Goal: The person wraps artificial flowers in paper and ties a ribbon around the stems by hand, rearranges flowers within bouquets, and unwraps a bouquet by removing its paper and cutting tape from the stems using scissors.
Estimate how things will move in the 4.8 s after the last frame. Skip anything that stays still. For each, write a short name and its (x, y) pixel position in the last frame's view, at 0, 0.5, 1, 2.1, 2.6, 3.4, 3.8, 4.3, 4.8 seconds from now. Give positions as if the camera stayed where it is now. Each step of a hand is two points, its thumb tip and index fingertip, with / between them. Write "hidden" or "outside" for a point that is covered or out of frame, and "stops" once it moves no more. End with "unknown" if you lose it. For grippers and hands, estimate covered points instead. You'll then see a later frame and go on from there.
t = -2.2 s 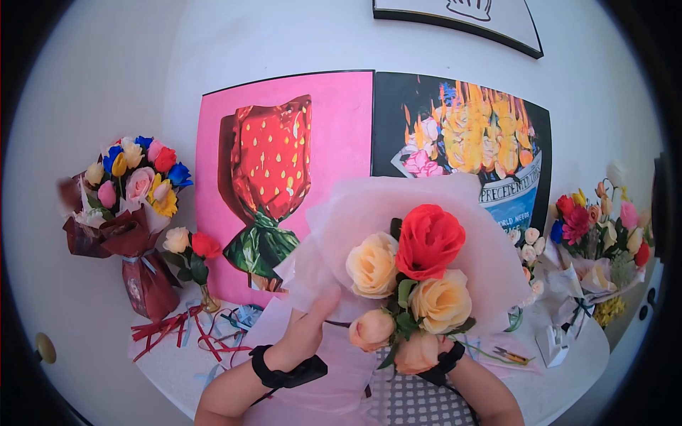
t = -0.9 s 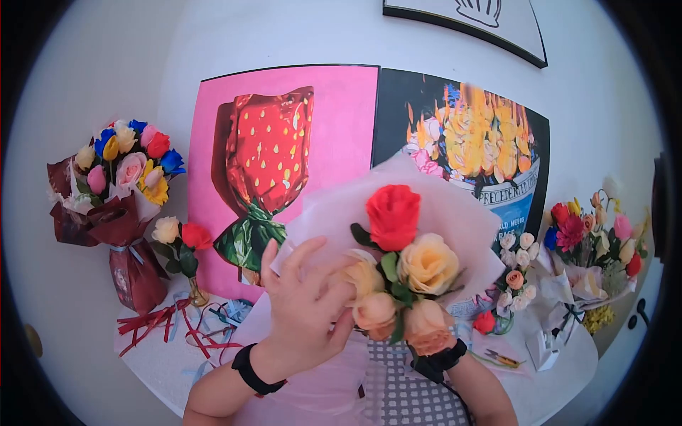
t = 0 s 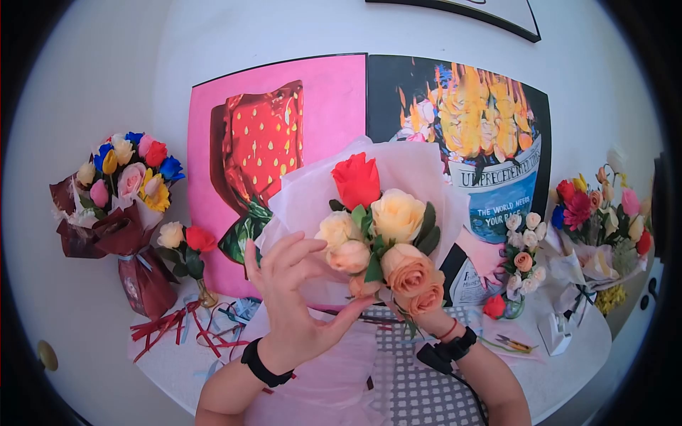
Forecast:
rose bouquet wrapped in pale pink paper: (375, 236) (372, 233) (364, 245) (375, 249) (393, 364) (388, 362) (400, 367) stops
left hand: (366, 301)/(336, 261) (361, 303)/(346, 285) (350, 294)/(330, 248) (296, 272)/(312, 260) (356, 339)/(364, 331) (367, 338)/(376, 334) (369, 349)/(382, 332) (369, 352)/(385, 341) (374, 355)/(390, 343)
right hand: (392, 293)/(387, 268) (385, 314)/(379, 305) (381, 302)/(377, 286) (427, 304)/(425, 313) (457, 357)/(447, 354) (427, 389)/(418, 385) (477, 363)/(468, 347) (486, 355)/(479, 339) (512, 343)/(508, 337)

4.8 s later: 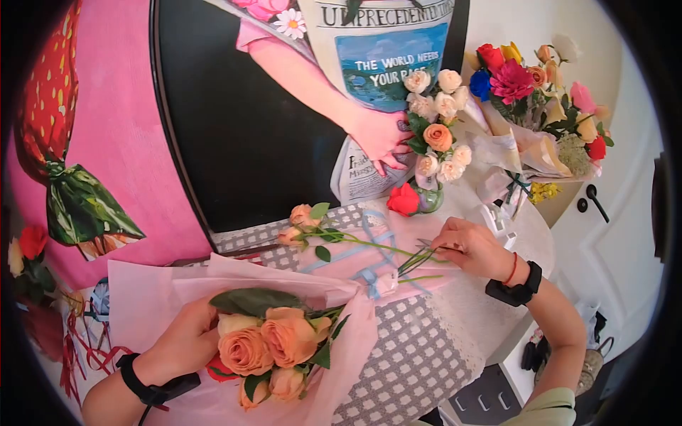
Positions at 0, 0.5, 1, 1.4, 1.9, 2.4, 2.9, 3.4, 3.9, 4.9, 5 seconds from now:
rose bouquet wrapped in pale pink paper: (290, 339) (302, 324) (304, 317) (292, 319) (285, 334) (308, 352) (318, 365) (301, 361) (299, 356) (293, 342) (288, 331)
left hand: (243, 331)/(259, 304) (223, 323)/(241, 303) (222, 316)/(238, 298) (221, 317)/(237, 299) (231, 322)/(235, 275) (242, 354)/(272, 303) (257, 394)/(306, 340) (267, 357)/(302, 322) (242, 319)/(295, 325) (246, 406)/(244, 391) (257, 409)/(254, 391)
right hand: (446, 257)/(439, 250) (439, 258)/(436, 257) (444, 256)/(442, 257) (426, 261)/(418, 255) (403, 286)/(390, 275) (410, 283)/(394, 273) (410, 285)/(396, 279) (398, 307)/(380, 283) (391, 304)/(373, 291) (388, 304)/(372, 281) (387, 308)/(373, 283)

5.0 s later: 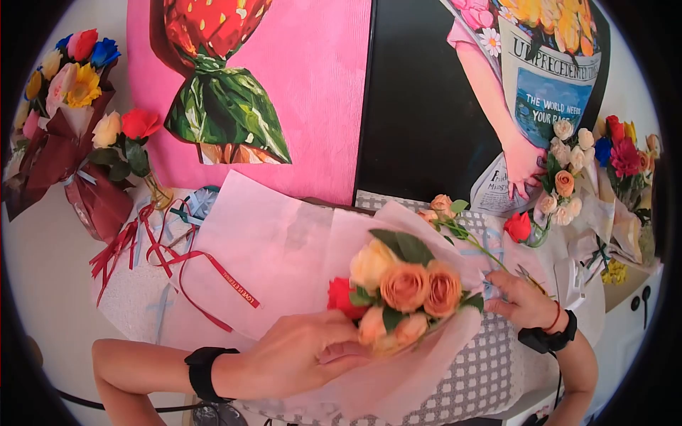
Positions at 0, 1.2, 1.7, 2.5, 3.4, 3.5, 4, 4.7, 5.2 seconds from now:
left hand: (355, 359)/(362, 341) (362, 335)/(359, 327) (366, 333)/(361, 325) (365, 333)/(368, 319) (363, 339)/(371, 320) (371, 339)/(379, 317) (370, 333)/(374, 316) (374, 334)/(383, 316) (340, 310)/(356, 279)
right hand: (486, 309)/(483, 283) (489, 321)/(489, 297) (524, 316)/(522, 306) (515, 319)/(515, 316) (515, 317)/(514, 316) (518, 316)/(514, 314) (514, 316)/(510, 312) (515, 318)/(509, 314) (498, 339)/(496, 308)

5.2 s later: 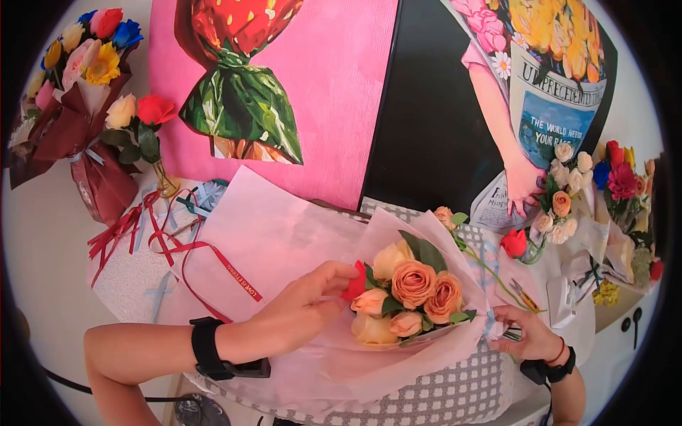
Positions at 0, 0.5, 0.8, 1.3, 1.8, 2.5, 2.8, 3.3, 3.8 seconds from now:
rose bouquet wrapped in pale pink paper: (421, 298) (422, 298) (424, 299) (532, 96) (512, 59) hidden (408, 115) (409, 108) (425, 128)
left hand: (343, 307)/(359, 279) (350, 297)/(371, 278) (356, 293)/(376, 268) (405, 247)/(401, 194) (450, 184)/(454, 163) unknown
right hand: (490, 348)/(489, 317) (488, 347)/(489, 317) (490, 342)/(490, 317) (533, 250)/(547, 224) (390, 218)/(401, 179) unknown

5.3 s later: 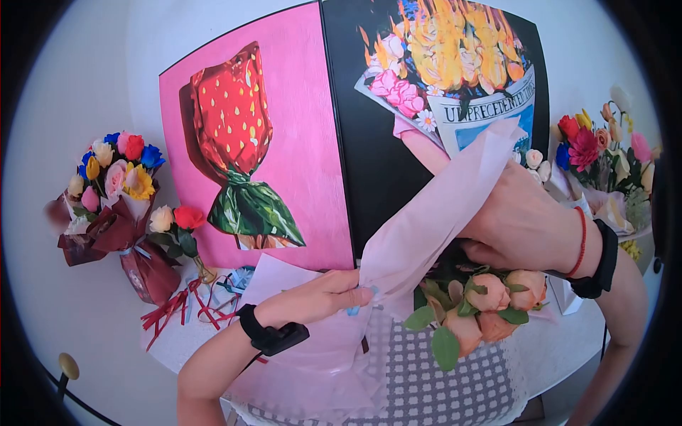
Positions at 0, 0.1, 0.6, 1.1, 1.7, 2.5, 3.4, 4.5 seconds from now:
rose bouquet wrapped in pale pink paper: (453, 261) (450, 263) (451, 267) (424, 209) (403, 210) (351, 213) hidden (316, 168)
left hand: (374, 291)/(380, 289) (373, 290)/(376, 295) (365, 293)/(367, 301) (358, 279)/(362, 285) unknown
right hand: (472, 238)/(453, 233) (471, 239)/(452, 234) (478, 249)/(453, 243) (501, 178)/(481, 133) (470, 194)/(473, 162) (423, 197)/(430, 187) (451, 185)/(447, 143) (338, 236)/(346, 175)

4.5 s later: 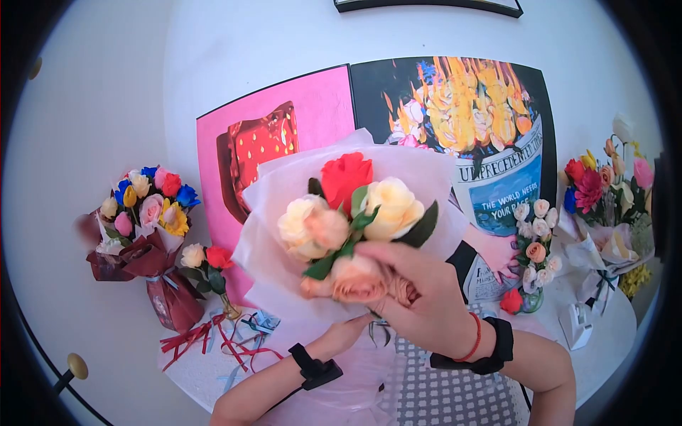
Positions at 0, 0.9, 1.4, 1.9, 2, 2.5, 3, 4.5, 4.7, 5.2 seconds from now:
rose bouquet wrapped in pale pink paper: (346, 229) (334, 234) (361, 218) (381, 213) (378, 216) (383, 270) (365, 305) (342, 314) (331, 327) (336, 340)
left hand: (371, 312)/(380, 304) (377, 312)/(383, 303) (368, 311)/(373, 295) (259, 244)/(275, 218) (276, 247)/(279, 224) (263, 220)/(266, 217) (300, 269)/(301, 265) (284, 248)/(283, 227) (303, 243)/(302, 238) (336, 269)/(330, 258)
right hand: (366, 289)/(374, 243) (398, 319)/(424, 272) (403, 314)/(396, 304) (421, 304)/(413, 296) (424, 304)/(417, 300) (441, 311)/(437, 310) (446, 314)/(434, 308) (435, 321)/(430, 324) (434, 328)/(429, 329) (433, 331)/(423, 328)

